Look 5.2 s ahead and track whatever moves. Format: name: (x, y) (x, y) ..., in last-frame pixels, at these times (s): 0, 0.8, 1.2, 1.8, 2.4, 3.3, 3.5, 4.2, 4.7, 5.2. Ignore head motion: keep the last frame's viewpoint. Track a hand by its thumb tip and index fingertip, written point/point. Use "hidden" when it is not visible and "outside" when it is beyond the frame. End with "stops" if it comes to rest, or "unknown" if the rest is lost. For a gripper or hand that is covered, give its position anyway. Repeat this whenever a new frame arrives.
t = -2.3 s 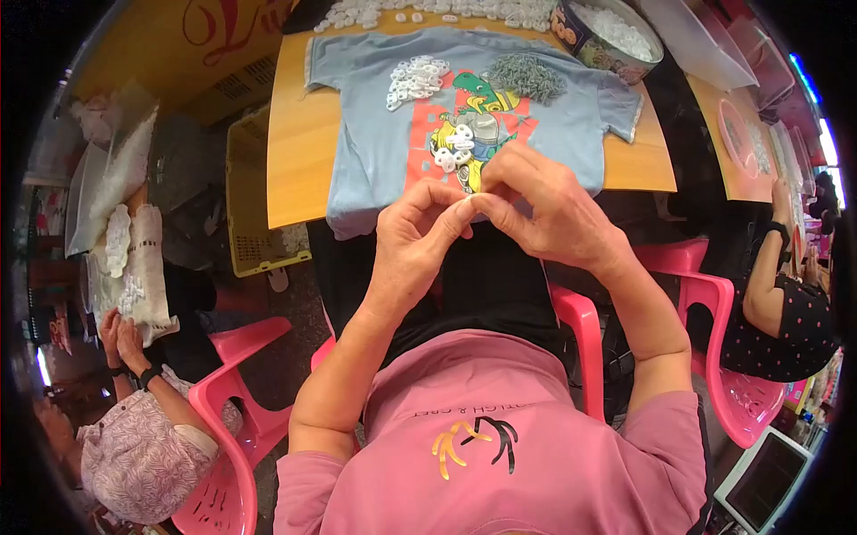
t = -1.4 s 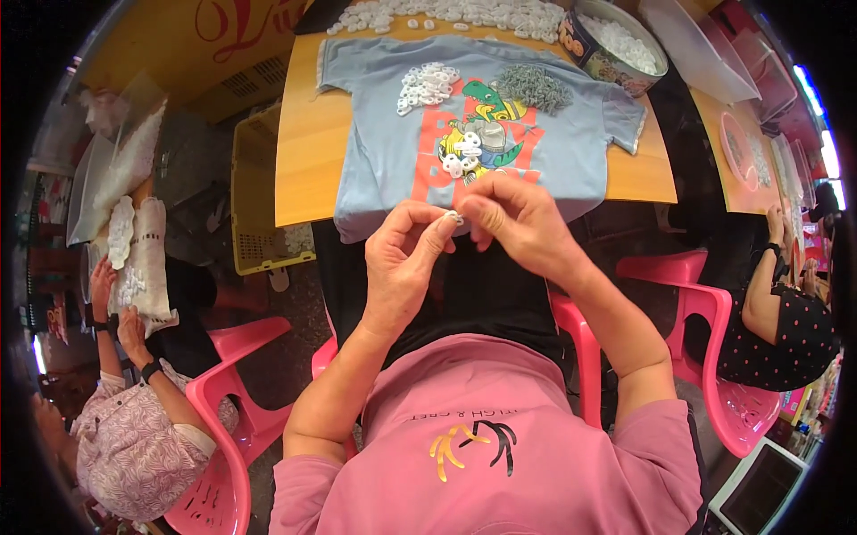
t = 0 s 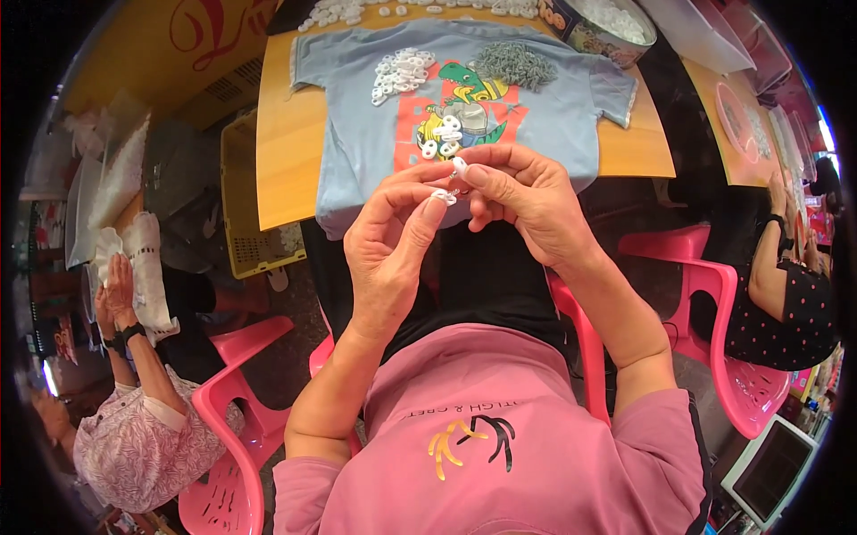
small white plastic insert: (445, 197) (442, 184) (452, 185) (446, 182) (448, 176) (413, 211) (411, 209) hidden hidden hidden
white oval plastic shell: (459, 166) (471, 166) (469, 166) (464, 174) (449, 169) (413, 208) (411, 207) hidden hidden hidden
left hand: (438, 205)/(443, 196) (438, 192)/(440, 185) (450, 191)/(450, 189) (447, 186)/(447, 185) (445, 183)/(448, 179) (420, 221)/(446, 196) (412, 218)/(440, 199) (225, 187)/(199, 177) (364, 188)/(346, 152) (382, 192)/(372, 163)
right hand: (478, 167)/(461, 157) (487, 167)/(473, 149) (490, 171)/(478, 154) (478, 176)/(473, 158) (469, 180)/(461, 164) (441, 208)/(442, 140) (439, 212)/(443, 138) (494, 124)/(489, 114) (392, 102)/(391, 97) (381, 92)/(378, 85)

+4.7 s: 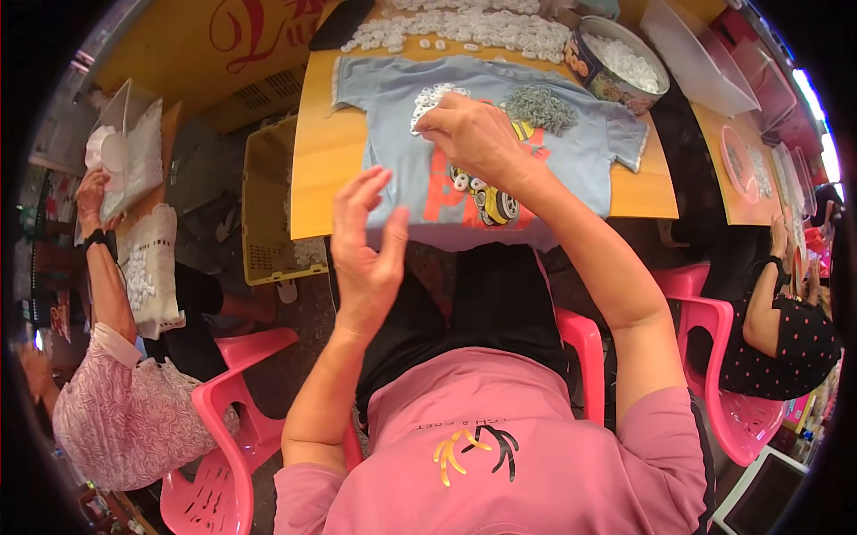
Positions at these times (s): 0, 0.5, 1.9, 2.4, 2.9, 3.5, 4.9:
small metal spring: hidden hidden hidden hidden hidden (541, 146) (503, 155)
left hand: (400, 211)/(388, 175) (416, 216)/(410, 188) (466, 205)/(460, 186) (462, 210)/(466, 190) (448, 206)/(455, 192) (457, 209)/(458, 196) (460, 208)/(464, 201)
right hand: (428, 132)/(427, 128) (418, 121)/(416, 115) (481, 196)/(475, 188) (482, 210)/(485, 195) (554, 145)/(553, 139) (551, 144)/(554, 137) (521, 164)/(513, 155)

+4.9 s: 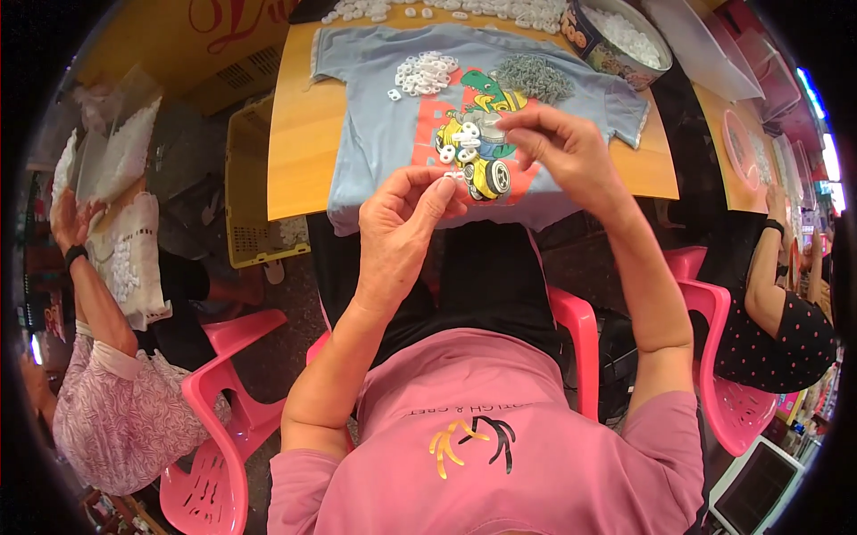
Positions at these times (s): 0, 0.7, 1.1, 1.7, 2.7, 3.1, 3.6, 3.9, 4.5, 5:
small white plastic insert: (454, 177) (476, 190) (478, 190) (463, 179) (459, 187) (459, 192) (460, 215) (457, 224) (426, 200) (431, 172)
small metal spring: (494, 126) (469, 176) (470, 176) (464, 177) hidden hidden hidden hidden hidden hidden
left hand: (447, 182)/(452, 175) (471, 194)/(471, 188) (470, 193)/(469, 189) (463, 187)/(463, 186) (455, 190)/(457, 191) (454, 195)/(453, 196) (452, 223)/(448, 220) (453, 231)/(446, 229) (421, 199)/(422, 200) (423, 174)/(429, 178)
right hand: (514, 136)/(505, 127) (483, 164)/(472, 168) (486, 167)/(477, 170) (473, 181)/(467, 180) (479, 191)/(483, 180) (478, 195)/(482, 190) (471, 218)/(473, 221) (463, 224)/(470, 228) (456, 152)/(453, 143) (466, 130)/(450, 133)

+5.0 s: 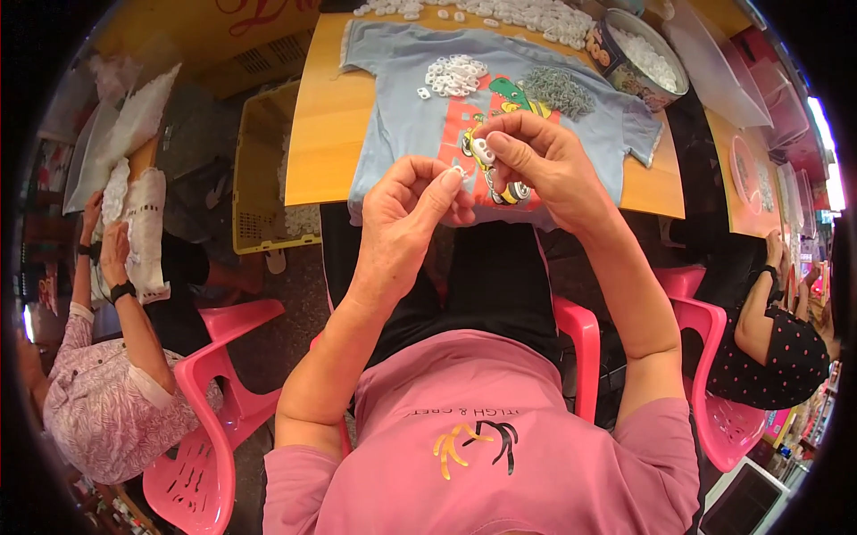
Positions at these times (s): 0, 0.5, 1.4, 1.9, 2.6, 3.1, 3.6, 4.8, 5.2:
small white plastic insert: (459, 173) (473, 173) (472, 167) (471, 173) (463, 205) (293, 125) hidden hidden hidden
white oval plastic shell: (482, 150) (493, 155) (480, 158) (475, 167) (463, 202) (293, 124) hidden hidden hidden
small white plastic insert: (423, 92) (423, 92) (423, 92) (423, 92) (423, 92) (423, 92) (423, 92) (487, 165) (499, 173)
left hand: (452, 174)/(455, 179) (467, 172)/(467, 177) (468, 169)/(466, 172) (465, 182)/(461, 177) (459, 216)/(499, 199) (307, 125)/(305, 99) (332, 145)/(319, 115) (481, 168)/(480, 162) (490, 175)/(491, 170)
right hand: (496, 135)/(478, 137) (507, 144)/(490, 143) (497, 167)/(486, 144) (490, 173)/(478, 153) (484, 209)/(485, 128) (521, 163)/(504, 141) (450, 94)/(442, 85) (496, 177)/(491, 172) (582, 125)/(585, 121)

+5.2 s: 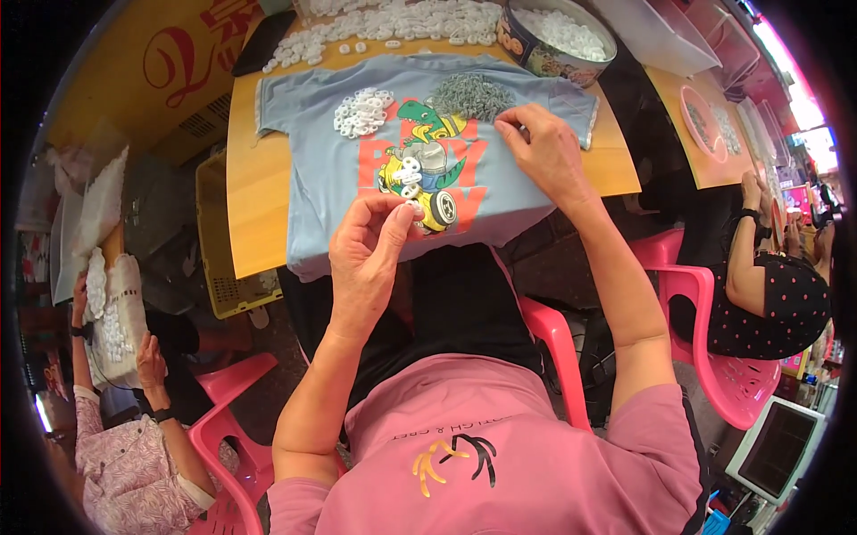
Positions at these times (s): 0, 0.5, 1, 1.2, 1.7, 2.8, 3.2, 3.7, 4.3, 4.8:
small white plastic insert: (414, 206) (406, 209) (402, 209) (401, 208) (399, 208) (403, 212) (412, 222) (416, 226) stops
small metal spring: hidden hidden hidden hidden hidden (410, 197) (416, 220) (421, 227) stops
right hand: (504, 125)/(508, 119) (507, 121)/(510, 117) (505, 124)/(505, 118) (502, 125)/(504, 119) (508, 121)/(510, 117) (430, 205)/(416, 187) (424, 214)/(405, 177) (428, 215)/(408, 173) (427, 218)/(397, 185) (431, 213)/(412, 166)

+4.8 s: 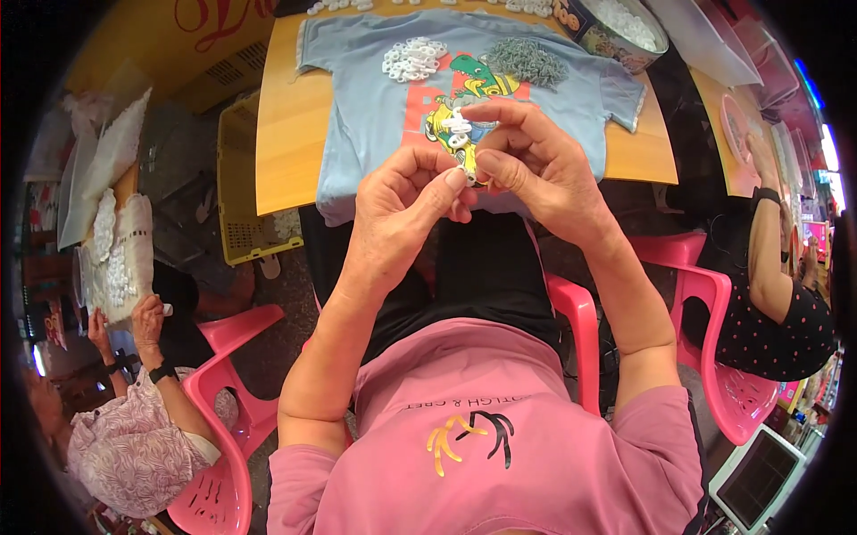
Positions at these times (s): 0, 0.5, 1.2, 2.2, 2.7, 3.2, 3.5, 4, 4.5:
small white plastic insert: (467, 177) (465, 178) (475, 157) hidden hidden hidden hidden hidden hidden
left hand: (458, 170)/(460, 170) (461, 174)/(460, 173) (463, 157)/(464, 160) (473, 166)/(468, 174) (473, 157)/(472, 167) (504, 171)/(494, 180) (476, 163)/(469, 173) (483, 179)/(472, 189) (481, 178)/(472, 191)
right hand: (485, 160)/(469, 111) (475, 173)/(455, 124) (485, 166)/(478, 160) (502, 149)/(515, 155) (490, 156)/(500, 154) (514, 160)/(526, 166) (490, 154)/(501, 160) (487, 171)/(502, 175) (487, 177)/(507, 165)

